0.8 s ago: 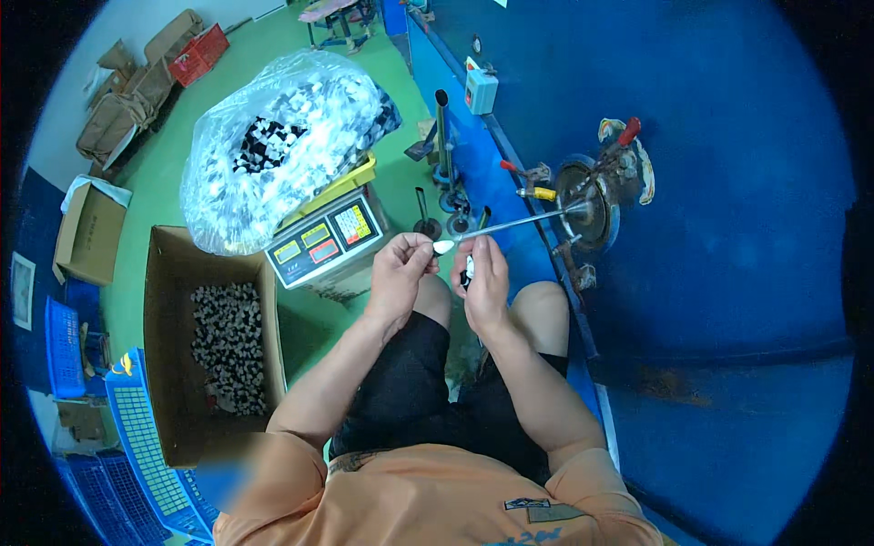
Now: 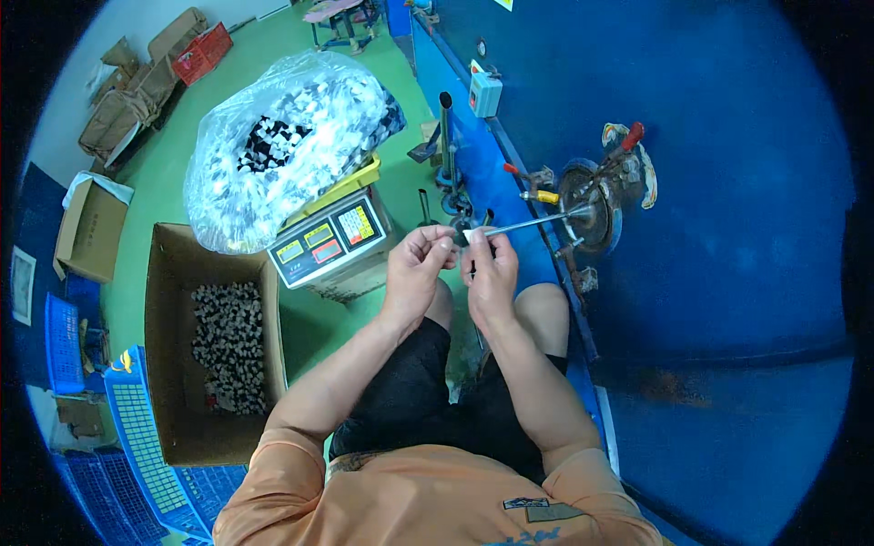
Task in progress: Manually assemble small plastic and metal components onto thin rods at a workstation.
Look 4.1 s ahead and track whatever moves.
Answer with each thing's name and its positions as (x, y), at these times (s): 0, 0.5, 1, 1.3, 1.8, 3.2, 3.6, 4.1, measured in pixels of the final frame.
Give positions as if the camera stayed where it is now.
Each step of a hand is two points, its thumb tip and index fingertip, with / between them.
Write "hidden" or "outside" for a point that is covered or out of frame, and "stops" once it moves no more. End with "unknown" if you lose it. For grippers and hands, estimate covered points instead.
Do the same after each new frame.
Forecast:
small black-and-white piece: hidden hidden hidden (441, 261) (446, 244) (279, 250) hidden hidden
bunch of small black-and-white pieces: (472, 270) (470, 272) (447, 280) (451, 280) (455, 287) (466, 283) (449, 284) (471, 278)
left hand: (451, 247)/(453, 241) (458, 247)/(460, 239) (369, 273)/(368, 259) (442, 270)/(443, 263) (442, 255)/(445, 249) (279, 254)/(293, 243) (434, 283)/(438, 266) (443, 257)/(441, 250)
right hand: (475, 237)/(470, 237) (472, 236)/(464, 238) (461, 247)/(439, 250) (457, 249)/(447, 245) (458, 254)/(453, 255) (477, 247)/(455, 253) (465, 246)/(440, 251) (482, 243)/(463, 247)

